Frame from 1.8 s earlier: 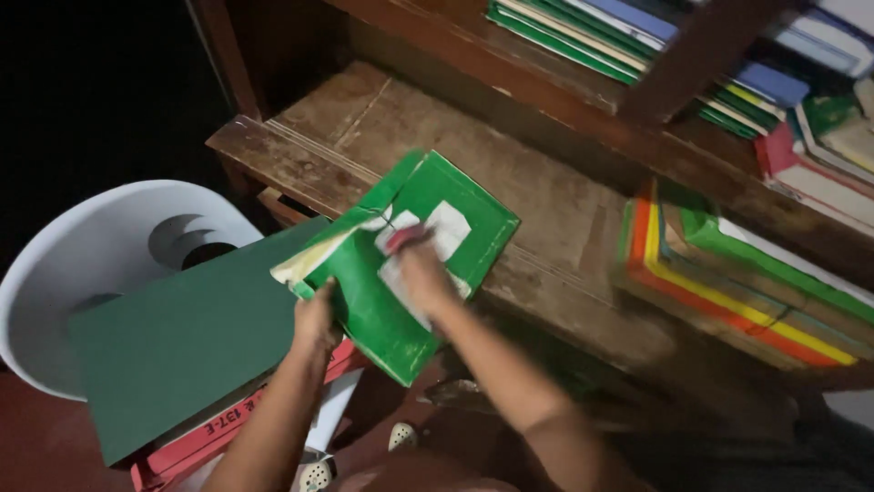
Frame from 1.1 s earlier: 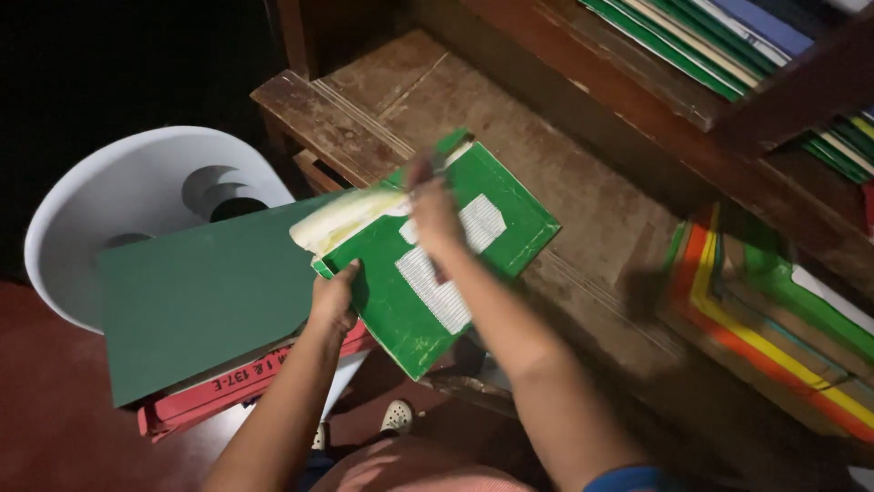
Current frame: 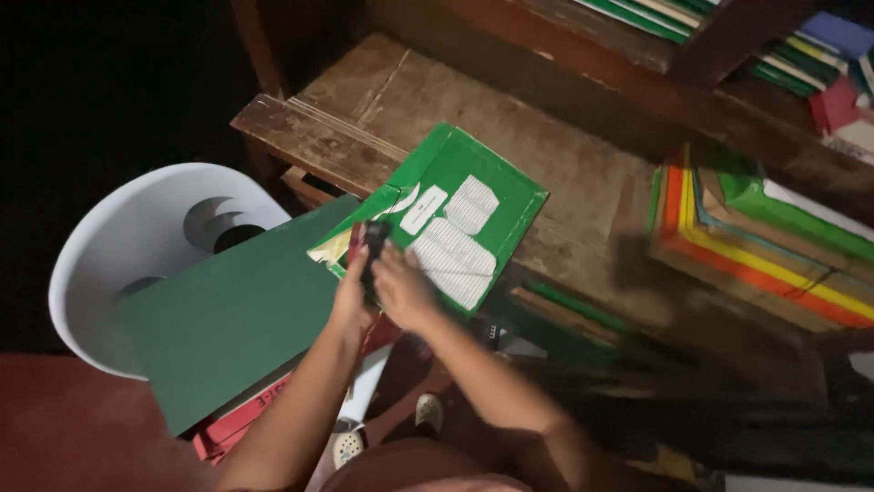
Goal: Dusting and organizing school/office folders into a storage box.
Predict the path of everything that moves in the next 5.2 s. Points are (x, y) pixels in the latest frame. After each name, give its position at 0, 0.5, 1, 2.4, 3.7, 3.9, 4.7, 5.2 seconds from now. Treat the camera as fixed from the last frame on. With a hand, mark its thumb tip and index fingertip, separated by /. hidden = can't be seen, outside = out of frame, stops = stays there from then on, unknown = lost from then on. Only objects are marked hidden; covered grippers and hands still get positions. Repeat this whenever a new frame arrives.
worn bright green folder bundle: (437, 225) (432, 220) (425, 222) (462, 241) (345, 377) (307, 411) (306, 389) (311, 366)
red patterned dusting cloth: (369, 243) (380, 263) (504, 226) (501, 210) stops
left hand: (361, 246)/(374, 249) (358, 235)/(373, 242) (378, 264)/(366, 257) (400, 294)/(395, 271) (263, 395)/(211, 380) (244, 413)/(224, 408) (228, 397)/(207, 379) (237, 395)/(240, 382)
right hand: (383, 279)/(379, 266) (391, 299)/(391, 280) (490, 249)/(498, 229) (492, 187)/(453, 172) (383, 345)/(365, 330) (341, 380)/(331, 366) (300, 403)/(296, 394) (306, 385)/(302, 374)

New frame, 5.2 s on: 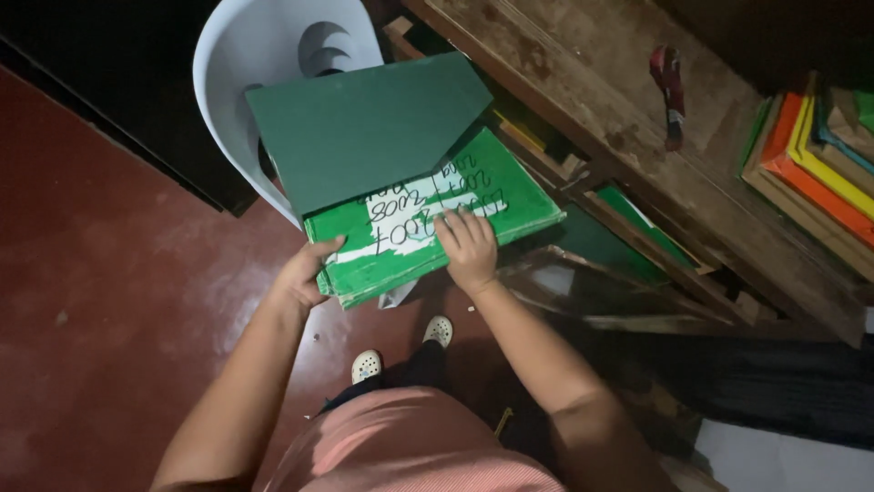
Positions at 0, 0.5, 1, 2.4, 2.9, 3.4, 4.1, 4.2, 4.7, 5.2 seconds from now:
worn bright green folder bundle: (426, 221) (433, 223) (433, 222) (420, 185) (426, 183) (420, 185) (394, 174) (400, 174) (409, 169) (415, 116)
dark green file box: (362, 133) (362, 133) (362, 133) (378, 123) (369, 134) (353, 134) (353, 106) (358, 104) (360, 108) (391, 126)
red folder bundle: (335, 236) (335, 236) (335, 236) (335, 236) (433, 215) (422, 221) (415, 206) (419, 207) (424, 205) (442, 164)
left hand: (340, 240)/(337, 232) (348, 235)/(348, 234) (353, 240)/(351, 236) (340, 213)/(292, 172) (358, 181)/(371, 149) (353, 163)/(379, 134) (353, 142)/(346, 131) (356, 144)/(350, 132) (388, 145)/(386, 107) (374, 86)/(393, 77)
right hand: (439, 226)/(434, 216) (474, 272)/(527, 234) (478, 227)/(468, 231) (442, 168)/(445, 187) (444, 232)/(443, 231) (437, 222)/(431, 222) (437, 211)/(447, 216) (430, 211)/(436, 209) (429, 194)/(423, 188) (455, 167)/(479, 176)

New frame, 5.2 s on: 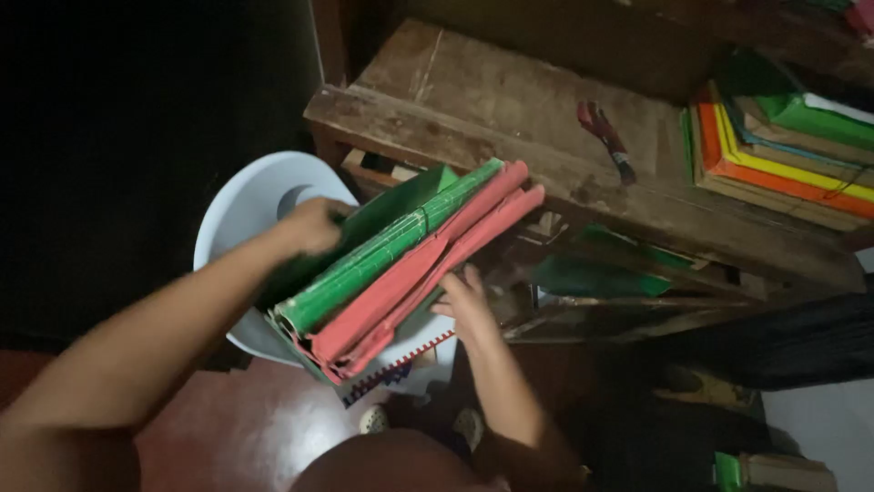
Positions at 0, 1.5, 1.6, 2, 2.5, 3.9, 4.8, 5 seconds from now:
worn bright green folder bundle: (386, 243) (394, 191) (398, 189) (398, 196) (397, 188) (406, 187) (385, 204) (378, 207)
red patterned dusting cloth: (605, 137) (605, 137) (605, 137) (590, 139) (496, 204) (501, 216) (453, 270) (439, 285)
dark green file box: (366, 253) (419, 279) (423, 276) (426, 284) (422, 281) (407, 298) (377, 311) (369, 313)
red folder bundle: (423, 271) (431, 209) (432, 206) (432, 213) (437, 202) (433, 219) (414, 227) (408, 228)
left hand: (344, 238)/(357, 221) (401, 298)/(377, 206) (406, 294)/(380, 203) (417, 314)/(381, 217) (420, 292)/(380, 207) (407, 289)/(392, 227) (351, 243)/(343, 231) (353, 257)/(342, 240)
right hand: (437, 272)/(459, 267) (599, 144)/(614, 145) (614, 150)/(628, 145) (596, 160)/(593, 153) (496, 232)/(497, 219) (498, 217)/(489, 228) (416, 295)/(436, 279) (405, 309)/(425, 290)

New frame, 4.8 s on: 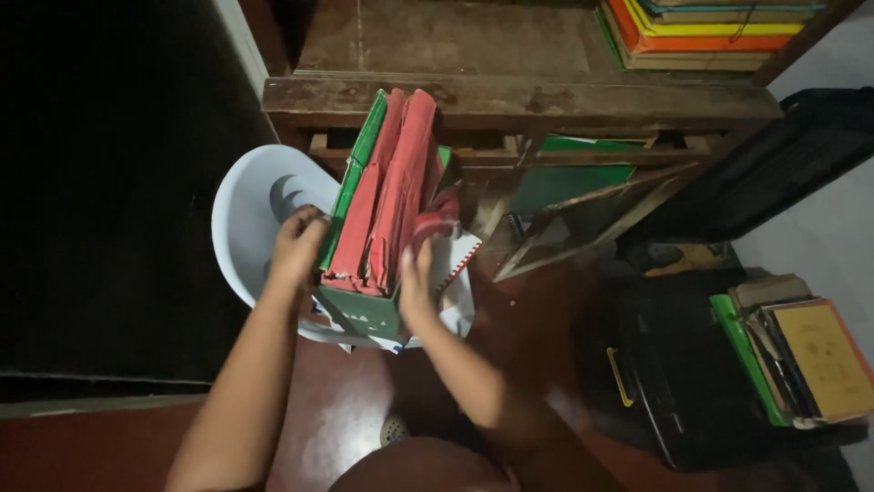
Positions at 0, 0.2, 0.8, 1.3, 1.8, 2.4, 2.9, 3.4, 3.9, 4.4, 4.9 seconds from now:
worn bright green folder bundle: (355, 175) (349, 181) (352, 154) (331, 188) (360, 193) (396, 207) (387, 184) (394, 182) (380, 188) stops
red patterned dusting cloth: (437, 223) (428, 239) (319, 204) (287, 271) (319, 267) (377, 242) (340, 328) (354, 284) (348, 278) (362, 248) (352, 232)
dark green file box: (376, 280) (369, 286) (363, 300) (354, 293) (377, 294) (407, 310) (403, 291) (407, 291) (396, 299) stops
red folder bundle: (389, 191) (383, 195) (388, 185) (371, 202) (393, 204) (428, 222) (422, 194) (430, 191) (417, 198) stops
left hand: (333, 221)/(321, 213) (338, 236)/(322, 224) (339, 249)/(295, 189) (261, 262)/(262, 245) (320, 253)/(340, 198) (391, 208)/(396, 226) (343, 298)/(350, 291) (360, 262)/(365, 256) (356, 280)/(351, 260) (368, 249)/(364, 223) (349, 264)/(353, 247)
right hand: (408, 257)/(422, 238) (402, 272)/(415, 250) (326, 239)/(325, 209) (385, 234)/(428, 221) (412, 275)/(428, 239) (442, 285)/(460, 264) (442, 268)/(458, 239) (446, 269)/(459, 236) (442, 265)/(465, 249) stops

